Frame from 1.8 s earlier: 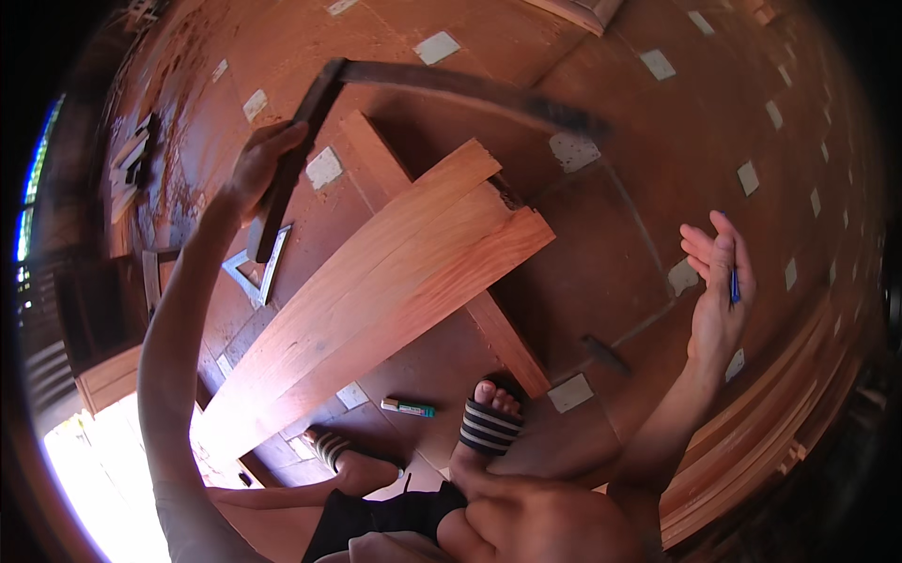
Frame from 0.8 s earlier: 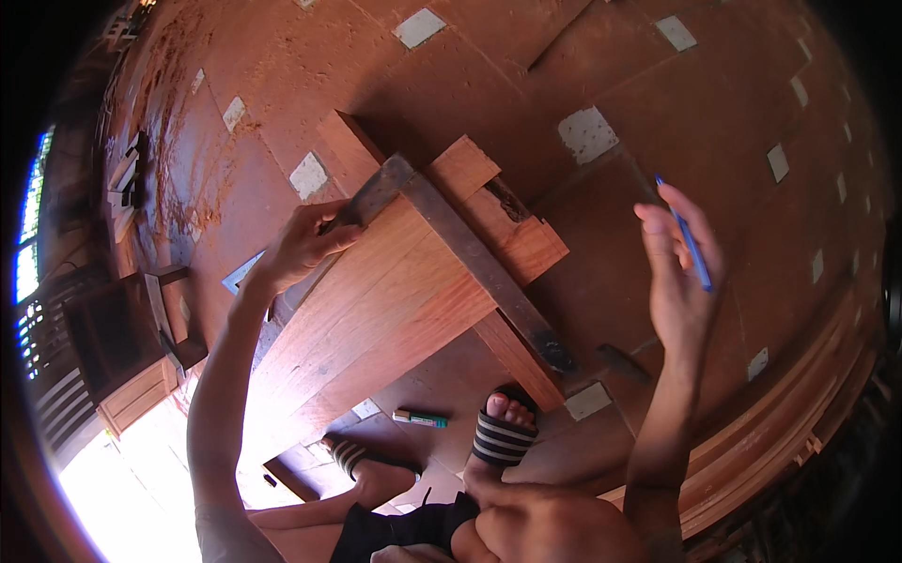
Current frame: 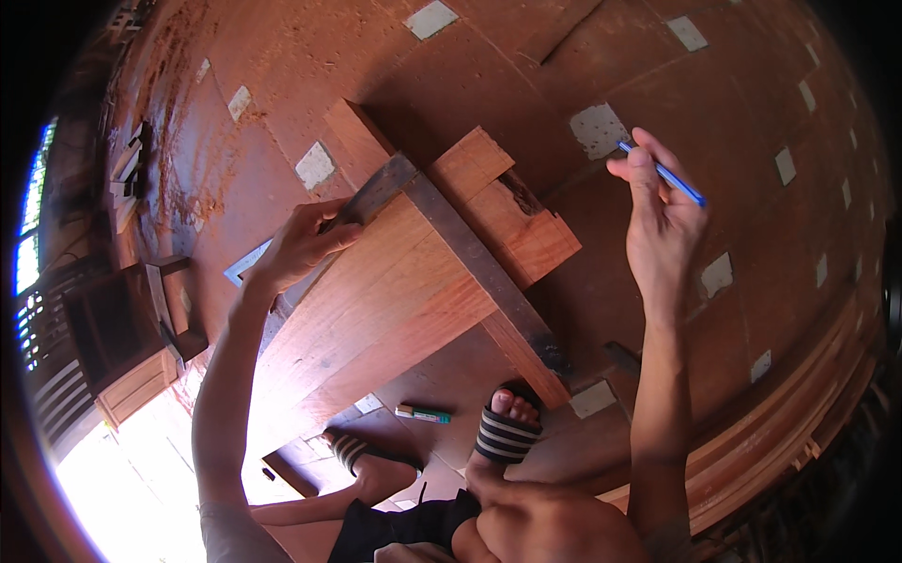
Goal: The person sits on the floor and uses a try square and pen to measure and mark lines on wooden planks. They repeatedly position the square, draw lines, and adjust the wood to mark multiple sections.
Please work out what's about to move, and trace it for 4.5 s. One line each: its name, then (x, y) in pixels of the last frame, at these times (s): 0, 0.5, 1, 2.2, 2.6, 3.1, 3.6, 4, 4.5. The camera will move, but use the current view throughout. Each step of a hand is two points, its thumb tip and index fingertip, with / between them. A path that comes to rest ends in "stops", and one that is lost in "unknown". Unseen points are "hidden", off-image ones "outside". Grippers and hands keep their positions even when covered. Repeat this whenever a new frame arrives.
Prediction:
dark L-shaped try square: (430, 201) (322, 121) (164, 250) (225, 197) stops
blue pen: (665, 175) (553, 229) (241, 317) (278, 275) (243, 297) (221, 303) stops
left hand: (361, 232)/(364, 212) (241, 220)/(234, 213) (183, 374)/(178, 358) (268, 424)/(248, 402) (264, 422)/(245, 401) (238, 419)/(225, 409) (243, 448)/(246, 441) (242, 421)/(242, 411) (239, 407)/(238, 398)
right hand: (636, 155)/(631, 142) (477, 240)/(511, 161) (235, 336)/(241, 312) (266, 280)/(268, 259) (240, 303)/(219, 281) (337, 356)/(342, 339) (412, 389)/(414, 380) (382, 422)/(393, 420) (368, 400)/(386, 404)

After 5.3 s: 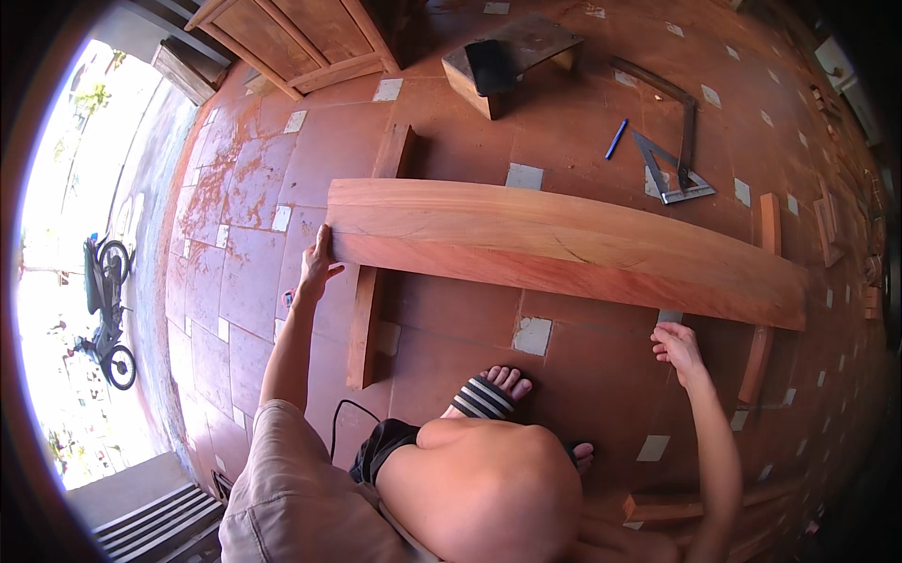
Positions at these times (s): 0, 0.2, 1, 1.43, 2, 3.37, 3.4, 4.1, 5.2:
narrow reddish wooden plank: (561, 273) (561, 273) (594, 279) (612, 275) (649, 427) (673, 548) (675, 547) (683, 551) (694, 556)
narrow brown wooden plank: (716, 502) (716, 502) (716, 502) (716, 502) (716, 502) (716, 502) (716, 502) (716, 502) (663, 522)
left hand: (323, 224)/(336, 238) (323, 225)/(337, 237) (318, 235)/(315, 224) (365, 191)/(356, 168) (572, 336)/(587, 309) (536, 469)/(545, 463) (535, 466)/(544, 460) (567, 441)/(577, 434) (664, 536)/(664, 515)
right hand: (657, 328)/(656, 327) (657, 331)/(659, 327) (674, 305)/(663, 304) (663, 290)/(657, 287) (716, 462)/(707, 464) (563, 539)/(557, 556) (559, 544)/(553, 561) (649, 526)/(641, 540) (559, 534)/(552, 552)

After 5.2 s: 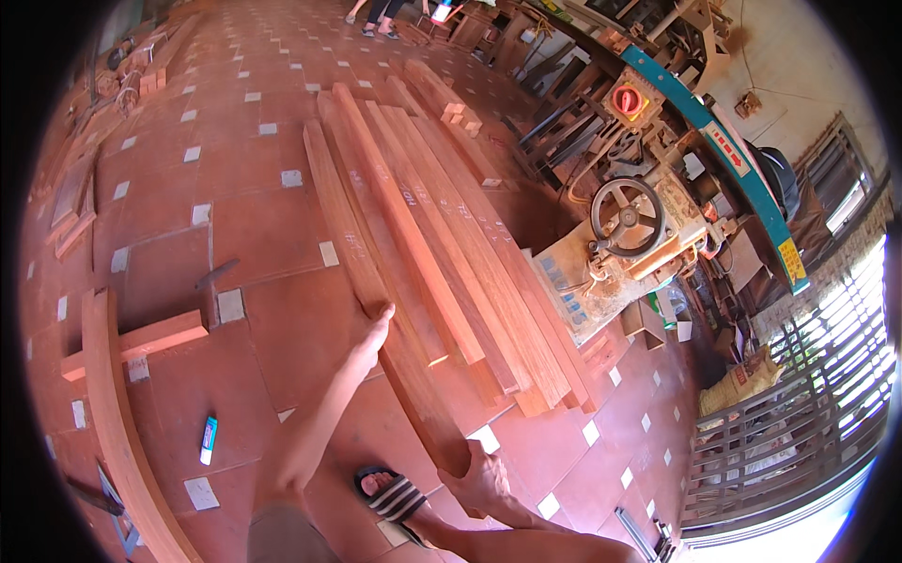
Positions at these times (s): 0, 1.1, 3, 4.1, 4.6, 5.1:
wide wooden plank: (120, 443) (120, 443) (120, 443) (120, 443) (120, 443) outside
narrow brown wooden plank: (378, 307) (380, 237) hidden hidden hidden hidden
left hand: (389, 301)/(373, 303) (336, 338)/(312, 325) outside unknown
right hand: (440, 472)/(468, 445) (419, 360)/(447, 341) (173, 403)/(154, 395) (140, 545)/(127, 528) (120, 537)/(113, 525) (119, 485)/(107, 479)

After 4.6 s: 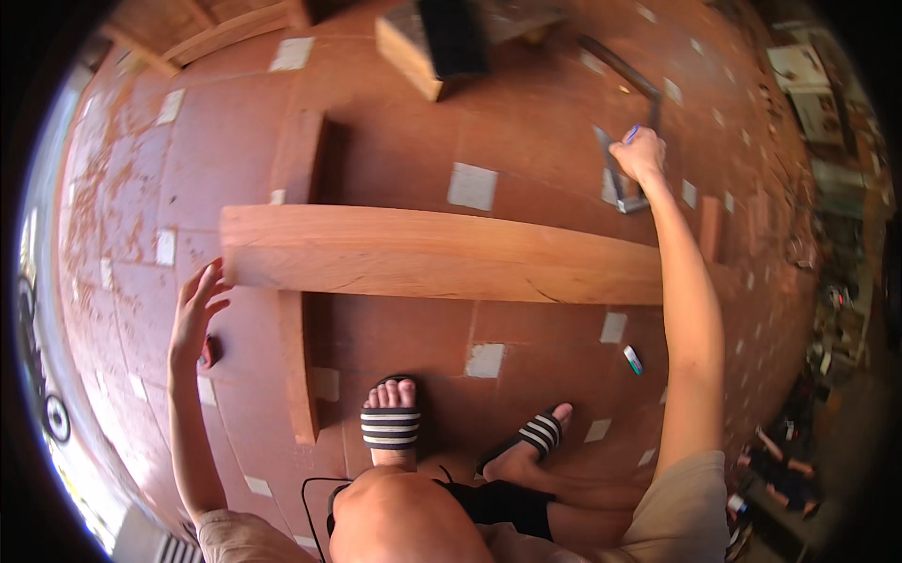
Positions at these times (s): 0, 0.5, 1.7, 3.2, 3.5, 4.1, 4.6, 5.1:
blue pen: (631, 135) (704, 293) (695, 267) (806, 333) (753, 384) (417, 337) (436, 362) (467, 362)
silver triangular square: (620, 180) (620, 180) (620, 180) (648, 126) (533, 117) (367, 221) (375, 234) (373, 233)
wide wooden plank: (479, 258) (512, 243) (519, 224) (513, 213) stops
left hand: (210, 268)/(222, 260) (236, 236)/(246, 244) (249, 252)/(232, 205) (631, 239)/(669, 168) (483, 166)/(488, 91) (345, 193)/(358, 168) (348, 211)/(358, 185) (347, 209)/(355, 181)
right hand: (616, 146)/(625, 147) (688, 278)/(695, 264) (664, 281)/(679, 248) (722, 220)/(713, 202) (680, 246)/(719, 229) (393, 309)/(395, 292) (411, 328)/(408, 325) (452, 310)/(431, 305)

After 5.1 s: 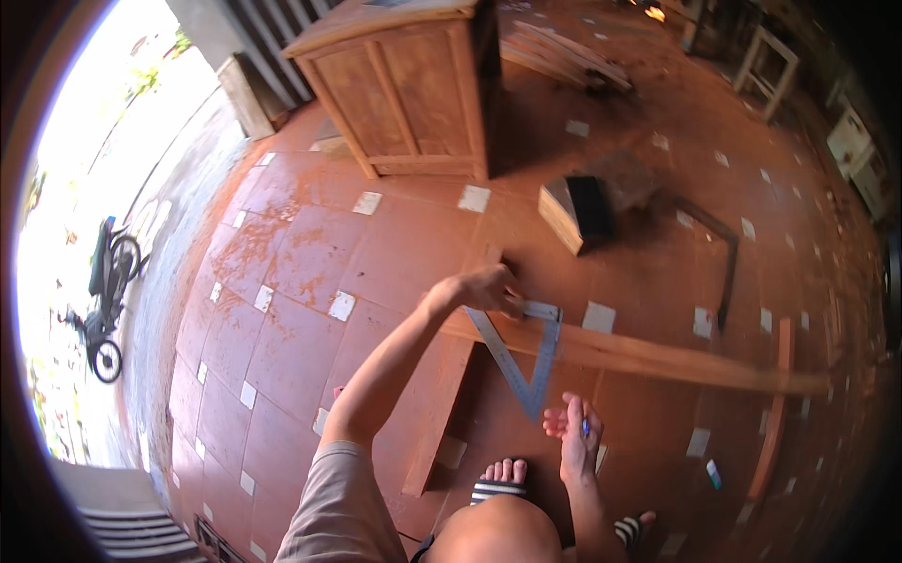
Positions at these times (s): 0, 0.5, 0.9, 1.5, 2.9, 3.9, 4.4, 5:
blue pen: (585, 428) (640, 422) (687, 412) (697, 360) (658, 397) (637, 368) (714, 457) (705, 438)
silver triangular square: (521, 346) (513, 347) (544, 355) (542, 353) (556, 355) (557, 354) (538, 325) (646, 364)
left hand: (517, 317)/(522, 302) (523, 312)/(528, 298) (560, 318)/(565, 305) (558, 318)/(561, 304) (572, 320)/(574, 303) (571, 321)/(576, 304) (560, 293)/(561, 281) (679, 339)/(672, 326)
right hand: (578, 396)/(561, 397) (649, 397)/(621, 394) (674, 395)/(684, 386) (679, 364)/(670, 358) (644, 386)/(642, 382) (627, 359)/(625, 355) (706, 456)/(698, 453) (700, 423)/(693, 416)

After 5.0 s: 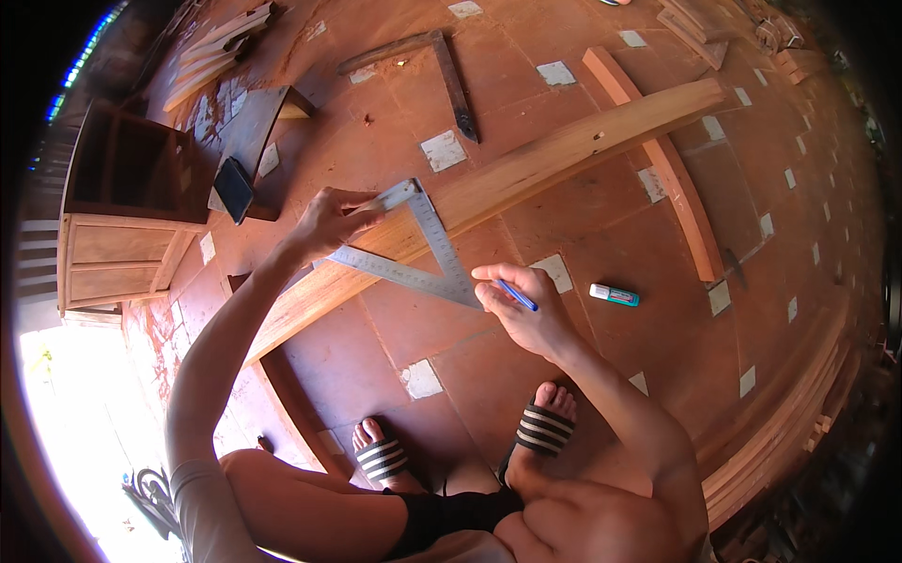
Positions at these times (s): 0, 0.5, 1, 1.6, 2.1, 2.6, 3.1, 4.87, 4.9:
blue pen: (514, 293) (517, 303) (535, 268) (471, 188) (542, 224) (588, 211) (543, 178) (576, 390) (583, 383)
silver triangular square: (411, 246) (419, 251) (420, 252) (423, 249) (426, 245) (447, 234) (446, 234) (316, 242) (325, 235)
left hand: (379, 217)/(379, 202) (384, 220)/(383, 203) (385, 222)/(386, 205) (388, 222)/(391, 202) (395, 214)/(396, 198) (413, 202)/(413, 187) (413, 203)/(413, 186) (286, 218)/(292, 205) (295, 210)/(301, 197)
right hand: (477, 287)/(476, 276) (482, 296)/(480, 279) (499, 253)/(495, 239) (443, 190)/(443, 188) (510, 223)/(509, 223) (560, 202)/(555, 201) (510, 174)/(507, 174) (544, 397)/(540, 394) (549, 388)/(545, 386)

